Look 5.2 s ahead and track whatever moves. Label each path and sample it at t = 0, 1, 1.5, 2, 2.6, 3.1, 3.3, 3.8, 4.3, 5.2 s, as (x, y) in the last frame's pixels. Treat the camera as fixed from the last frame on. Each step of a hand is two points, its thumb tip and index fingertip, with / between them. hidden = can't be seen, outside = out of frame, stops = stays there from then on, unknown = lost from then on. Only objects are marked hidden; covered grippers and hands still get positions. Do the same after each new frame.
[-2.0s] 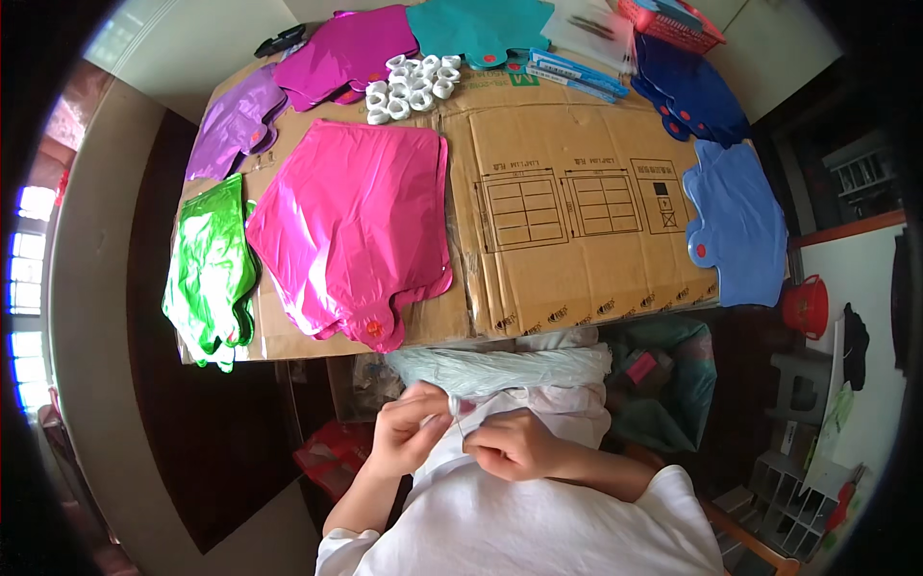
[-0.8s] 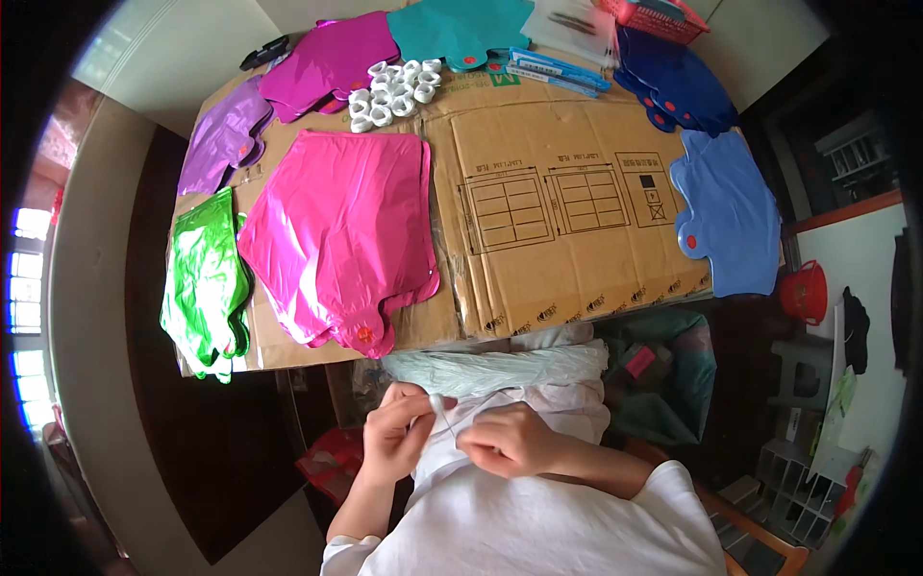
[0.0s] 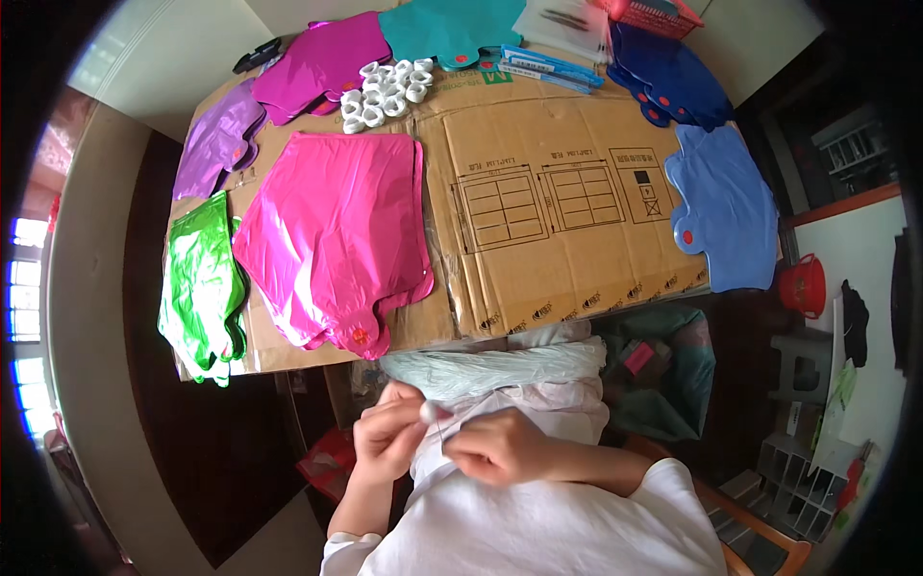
white ribbon coil: (430, 413) (464, 430) (466, 408) (451, 393) (458, 383) (482, 418) (477, 404) (475, 336) (417, 117) (405, 108)
left hand: (435, 426)/(442, 420) (448, 437)/(461, 433) (461, 424)/(465, 410) (450, 409)/(461, 399) (453, 400)/(464, 384) (474, 426)/(468, 405) (469, 421)/(450, 396) (439, 389)/(413, 377) (421, 402)/(403, 399) (425, 396)/(410, 394)
right hand: (461, 451)/(454, 453) (480, 406)/(475, 402) (472, 414)/(475, 408) (470, 397)/(458, 388) (490, 396)/(480, 382) (486, 426)/(487, 414) (480, 405)/(477, 394) (484, 331)/(478, 326) (413, 112)/(418, 112) (422, 91)/(410, 97)

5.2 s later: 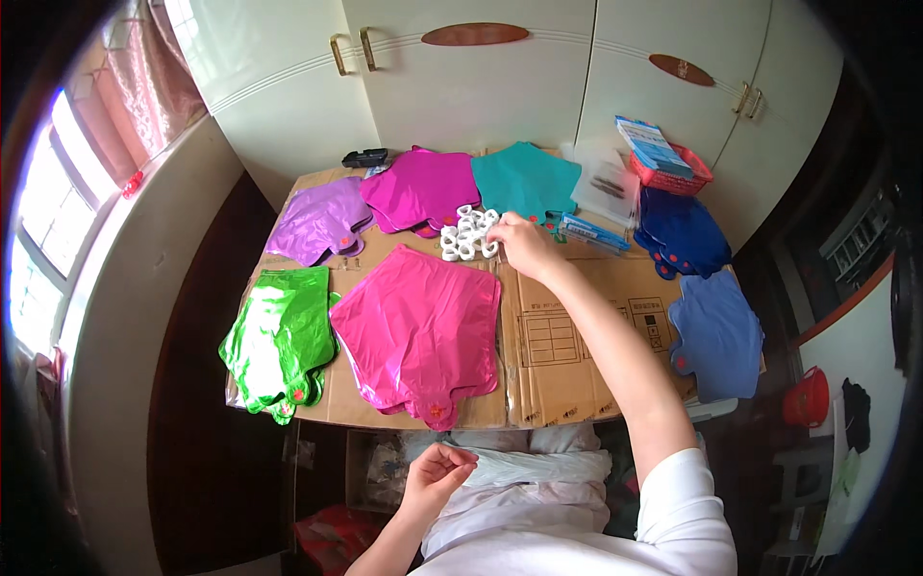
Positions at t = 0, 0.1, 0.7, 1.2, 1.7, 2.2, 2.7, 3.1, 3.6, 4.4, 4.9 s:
white ribbon coil: hidden hidden hidden hidden hidden hidden hidden (563, 482) (407, 505) (376, 481) (522, 495)
left hand: (470, 468)/(459, 464) (471, 467)/(460, 463) (471, 466)/(463, 462) (471, 465)/(463, 464) (468, 464)/(460, 462) (499, 483)/(499, 471) (520, 479)/(520, 469) (562, 495)/(563, 483) (348, 498)/(356, 506) (185, 408)/(194, 432) (508, 503)/(517, 493)
right hand: (505, 237)/(495, 240) (512, 240)/(498, 245) (502, 247)/(503, 246) (500, 243)/(500, 238) (486, 231)/(486, 230) (595, 468)/(591, 463) (567, 468)/(568, 463) (570, 487)/(572, 480) (489, 519)/(484, 489) (542, 503)/(540, 495) (501, 512)/(505, 459)

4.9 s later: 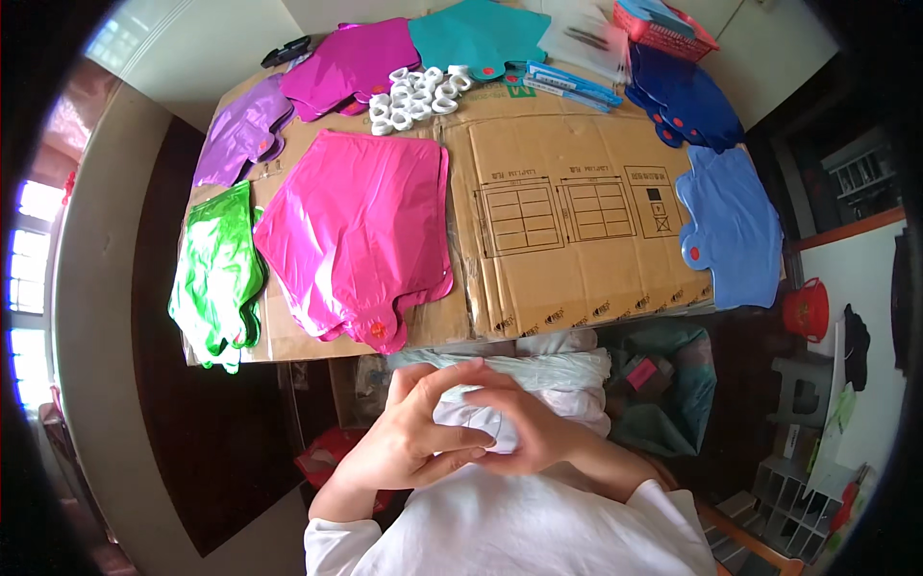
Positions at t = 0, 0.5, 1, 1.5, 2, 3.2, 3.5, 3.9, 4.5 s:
white ribbon coil: (493, 436) (460, 415) (477, 405) (475, 422) (468, 432) (390, 423) (377, 444) (373, 419) (408, 433)
left hand: (477, 448)/(486, 437) (423, 409)/(435, 415) (467, 409)/(476, 401) (469, 440)/(475, 432) (458, 439)/(463, 435) (394, 437)/(401, 427) (366, 447)/(381, 449) (374, 430)/(381, 425) (406, 437)/(403, 436)
right hand: (473, 453)/(466, 394) (497, 399)/(495, 397) (498, 412)/(494, 412) (478, 416)/(473, 413) (486, 421)/(479, 420) (434, 435)/(434, 429) (427, 429)/(429, 425) (422, 429)/(424, 422) (421, 423)/(420, 416)

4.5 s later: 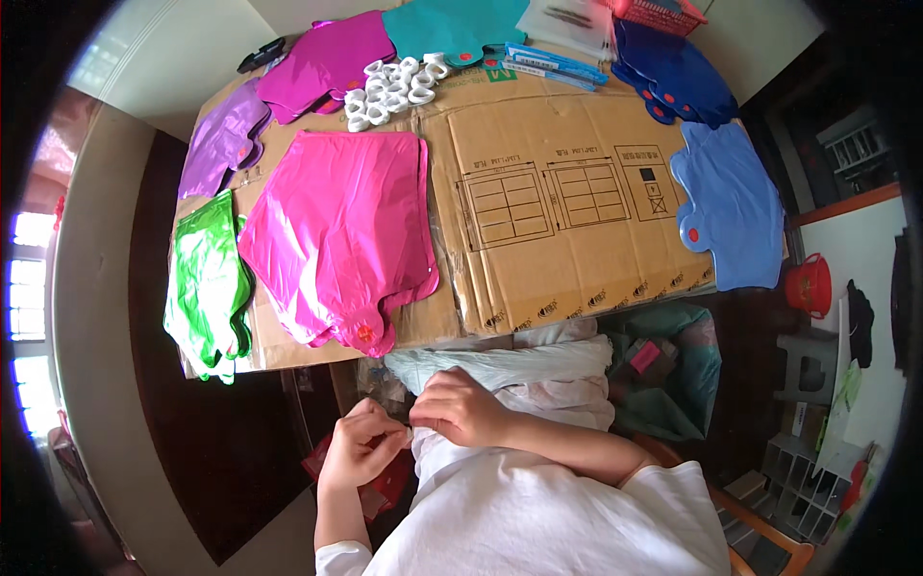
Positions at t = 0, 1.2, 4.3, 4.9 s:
white ribbon coil: (405, 433) (376, 432) hidden (359, 440)
left hand: (404, 437)/(401, 437) (373, 438)/(376, 427) unknown
right hand: (418, 422)/(417, 416) (385, 416)/(382, 410) (386, 326)/(371, 295) (414, 466)/(403, 456)

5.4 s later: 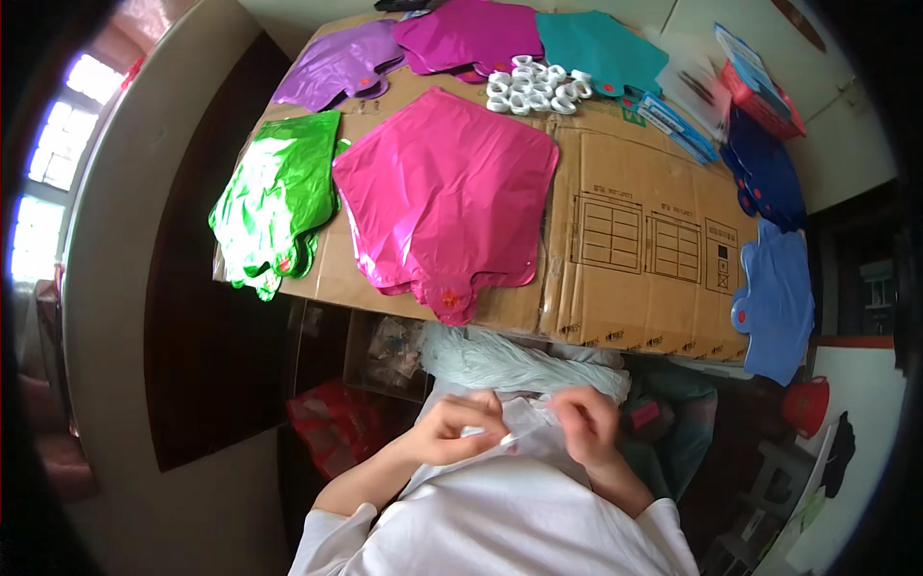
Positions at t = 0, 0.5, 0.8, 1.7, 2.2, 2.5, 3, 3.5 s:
white ribbon coil: (508, 439) (499, 390) (484, 422) (515, 418) (507, 392) (509, 388) (500, 413) (502, 428)
left hand: (493, 434)/(503, 431) (484, 403)/(492, 398) (489, 433)/(495, 427) (500, 413)/(508, 408) (498, 401)/(504, 397) (494, 402)/(501, 397) (496, 417)/(505, 411) (495, 418)/(511, 412)
right hand: (536, 419)/(531, 415) (509, 453)/(499, 447) (517, 428)/(509, 425) (542, 398)/(536, 395) (520, 420)/(516, 414) (516, 421)/(512, 416) (515, 414)/(512, 409) (528, 405)/(525, 403)

